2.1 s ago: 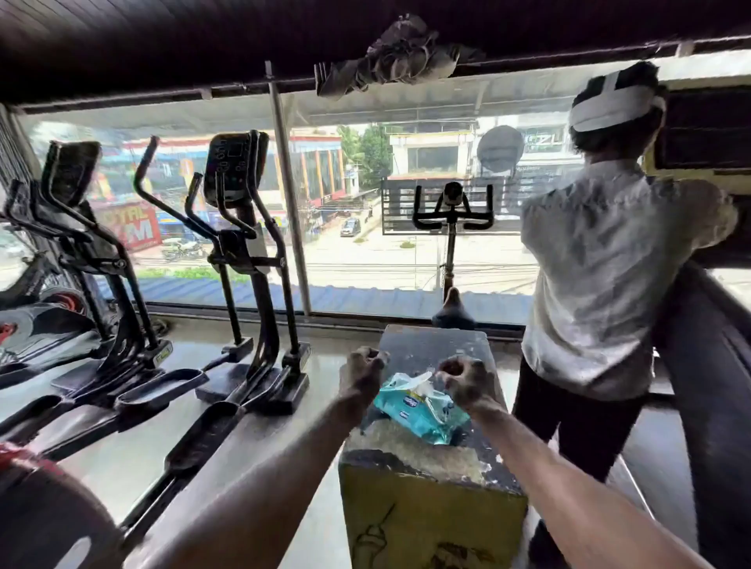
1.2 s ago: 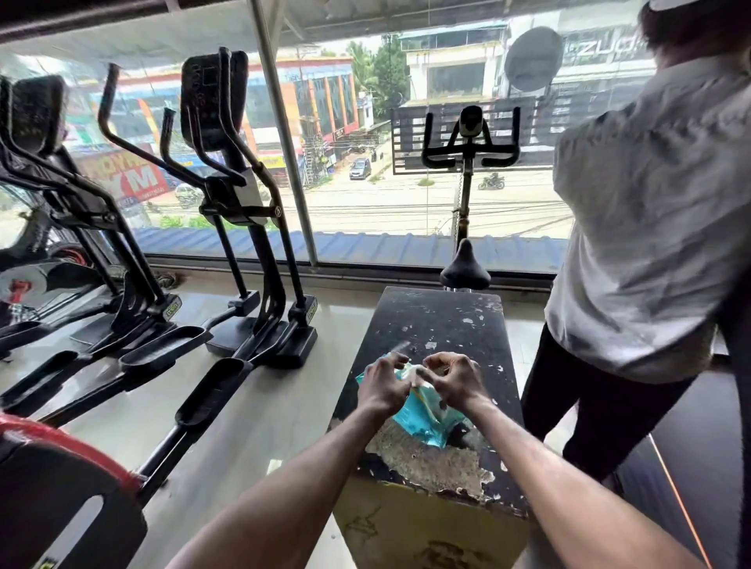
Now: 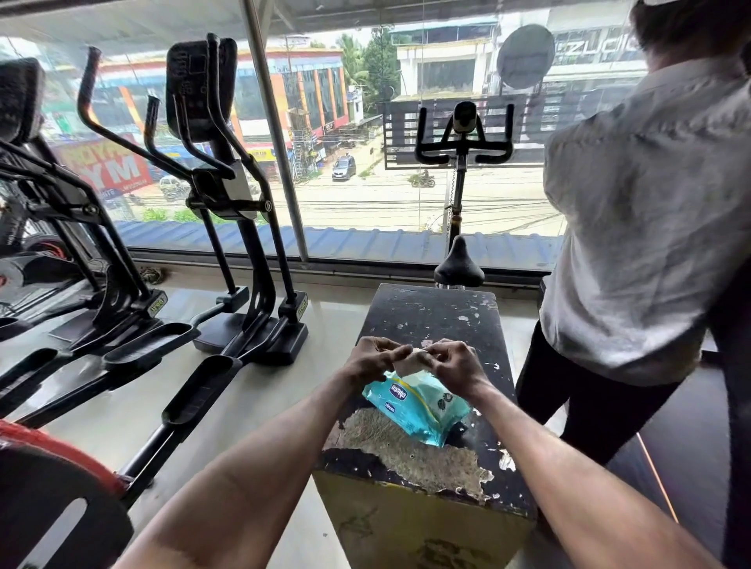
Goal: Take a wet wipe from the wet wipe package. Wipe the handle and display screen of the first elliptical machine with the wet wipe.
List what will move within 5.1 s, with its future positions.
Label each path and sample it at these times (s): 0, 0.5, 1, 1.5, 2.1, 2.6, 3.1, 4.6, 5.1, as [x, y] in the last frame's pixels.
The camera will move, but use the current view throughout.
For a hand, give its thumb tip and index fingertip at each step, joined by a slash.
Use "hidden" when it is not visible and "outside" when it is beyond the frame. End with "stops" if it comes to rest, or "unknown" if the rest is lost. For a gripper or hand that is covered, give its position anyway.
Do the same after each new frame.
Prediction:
white wet wipe: [411, 363] [411, 364] [390, 365] [381, 370] [379, 369] [326, 316] [202, 220] [209, 48] [208, 37]
left hand: [408, 356]/[402, 356] [389, 372]/[393, 356] [376, 360]/[378, 356] [364, 365]/[367, 361] [371, 364]/[361, 359] [315, 319]/[315, 308] [195, 217]/[198, 214] [199, 70]/[200, 66] [207, 67]/[211, 65]
right hand: [419, 356]/[419, 360] [429, 348]/[429, 359] [422, 366]/[415, 364] [401, 382]/[400, 382] [409, 360]/[409, 362] [330, 309]/[331, 311] [202, 224]/[207, 220] [213, 49]/[215, 46] [211, 39]/[208, 35]

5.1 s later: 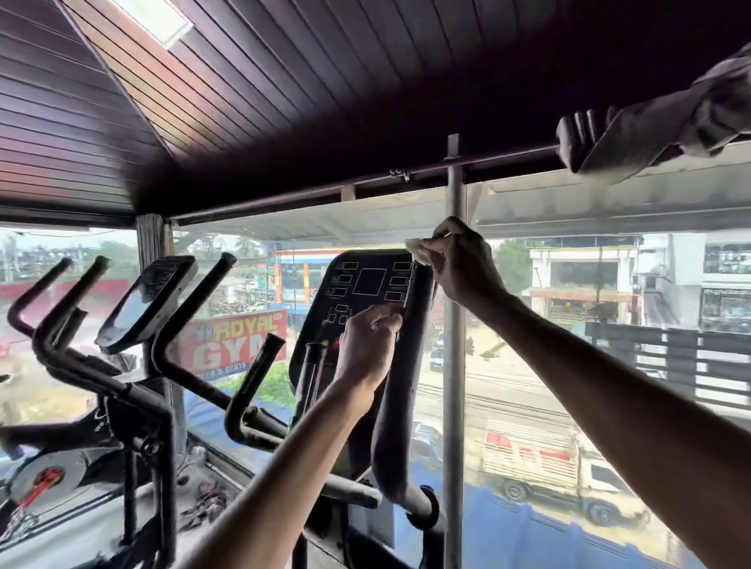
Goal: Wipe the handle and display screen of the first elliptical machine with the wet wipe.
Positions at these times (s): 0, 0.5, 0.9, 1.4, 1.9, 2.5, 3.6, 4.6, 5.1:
white wet wipe: [419, 250] [410, 261] [401, 308] [407, 286] [410, 257] [406, 313] [417, 254] [383, 387] [383, 372]
left hand: [401, 318]/[410, 311] [397, 336]/[411, 336] [392, 351]/[409, 348] [394, 355]/[417, 350] [393, 352]/[410, 345] [389, 379]/[405, 372] [397, 373]/[405, 363] [375, 420]/[396, 413] [369, 440]/[394, 426]
right hand: [424, 254]/[420, 245] [419, 275]/[409, 270] [414, 314]/[404, 301] [421, 292]/[410, 282] [422, 268]/[411, 263] [411, 336]/[403, 321] [429, 261]/[417, 250] [396, 389]/[390, 377] [396, 387]/[392, 372]

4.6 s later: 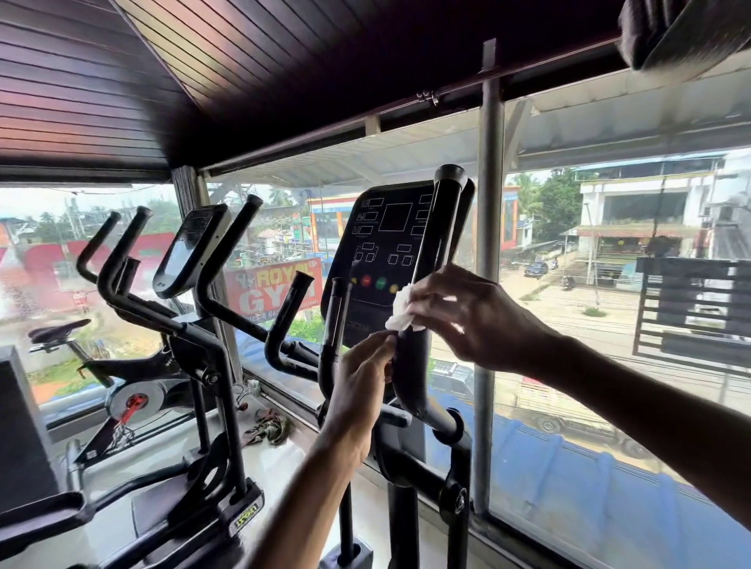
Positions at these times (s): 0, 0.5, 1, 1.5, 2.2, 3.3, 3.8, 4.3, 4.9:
white wet wipe: [401, 310] [401, 295] [392, 350] [399, 305] [387, 367] [418, 388] [424, 424] [436, 419] [448, 424]
left hand: [395, 342]/[415, 335] [390, 360]/[413, 347] [397, 371]/[415, 357] [390, 385]/[417, 366] [368, 353]/[401, 364] [385, 342]/[403, 365] [387, 353]/[409, 360] [380, 365]/[404, 367] [386, 361]/[406, 386]
right hand: [414, 312]/[408, 300] [414, 309]/[411, 295] [423, 348]/[403, 344] [420, 316]/[412, 306] [401, 383]/[402, 370] [404, 410]/[404, 410] [425, 428]/[421, 422] [438, 427]/[432, 420] [437, 428]/[435, 424]

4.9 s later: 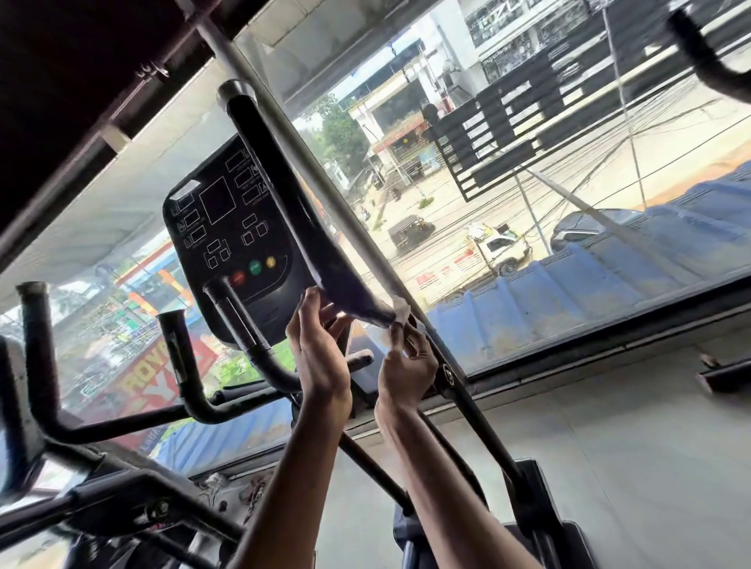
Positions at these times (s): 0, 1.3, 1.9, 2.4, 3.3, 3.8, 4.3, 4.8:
white wet wipe: [400, 311] [378, 300] [386, 303] [397, 319] [367, 277] [330, 258] [271, 192] [373, 313]
left hand: [314, 294]/[347, 294] [323, 303]/[346, 291] [339, 299]/[361, 288] [332, 305]/[352, 294] [334, 300]/[352, 295] [318, 287]/[327, 267] [305, 277]/[312, 248] [317, 297]/[313, 269]
right hand: [396, 320]/[391, 320] [384, 319]/[381, 311] [390, 320]/[389, 313] [398, 325]/[396, 327] [363, 303]/[363, 299] [346, 275]/[347, 263] [279, 189]/[274, 180] [374, 328]/[375, 320]

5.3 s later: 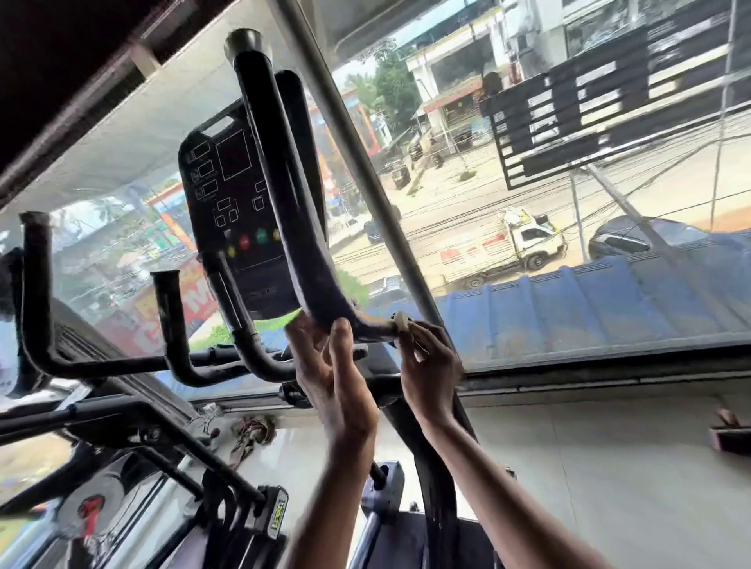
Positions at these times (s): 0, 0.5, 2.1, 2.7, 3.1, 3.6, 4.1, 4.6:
white wet wipe: [400, 323] [394, 314] [370, 307] [352, 305] [333, 264] [331, 259] [322, 249] [309, 202]
left hand: [341, 323]/[338, 319] [337, 315]/[331, 314] [328, 308]/[330, 306] [320, 312]/[300, 288] [320, 300]/[298, 269] [294, 278]/[290, 250] [269, 257]/[288, 231] [291, 211]/[287, 178]
right hand: [403, 328]/[399, 324] [408, 324]/[394, 313] [384, 320]/[375, 305] [368, 320]/[365, 310] [350, 280]/[348, 275] [346, 283]/[342, 271] [333, 253]/[334, 255] [321, 218]/[319, 214]

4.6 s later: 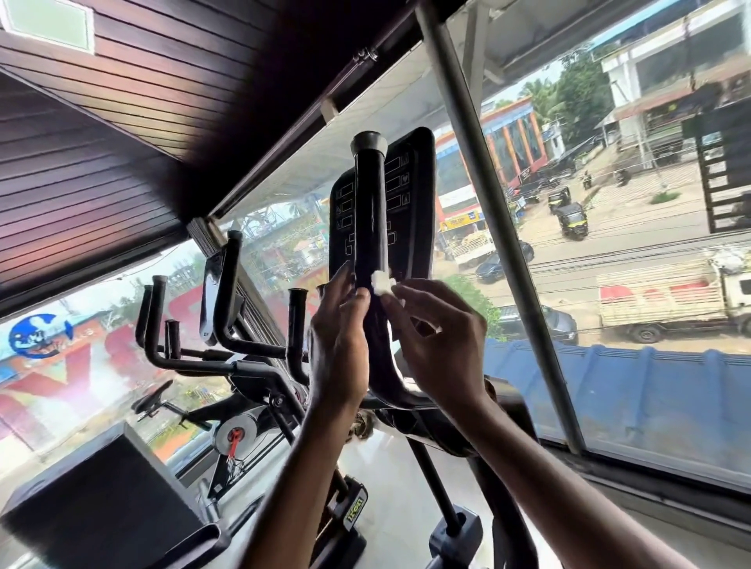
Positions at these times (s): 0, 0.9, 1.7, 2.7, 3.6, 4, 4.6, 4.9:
white wet wipe: [381, 283] [381, 194] [369, 188] [366, 245] [381, 276] [398, 359] [444, 387] [473, 387]
left hand: [361, 292]/[367, 261] [356, 231]/[364, 209] [352, 248]/[360, 228] [342, 288]/[361, 265] [360, 308]/[367, 282] [370, 335]/[382, 314] [423, 383]/[402, 377] [434, 398]/[412, 393]
right hand: [388, 298]/[388, 293] [384, 198]/[384, 202] [380, 202]/[383, 198] [381, 238]/[380, 231] [396, 288]/[393, 277] [416, 370]/[407, 358] [462, 398]/[455, 386] [487, 403]/[475, 379]

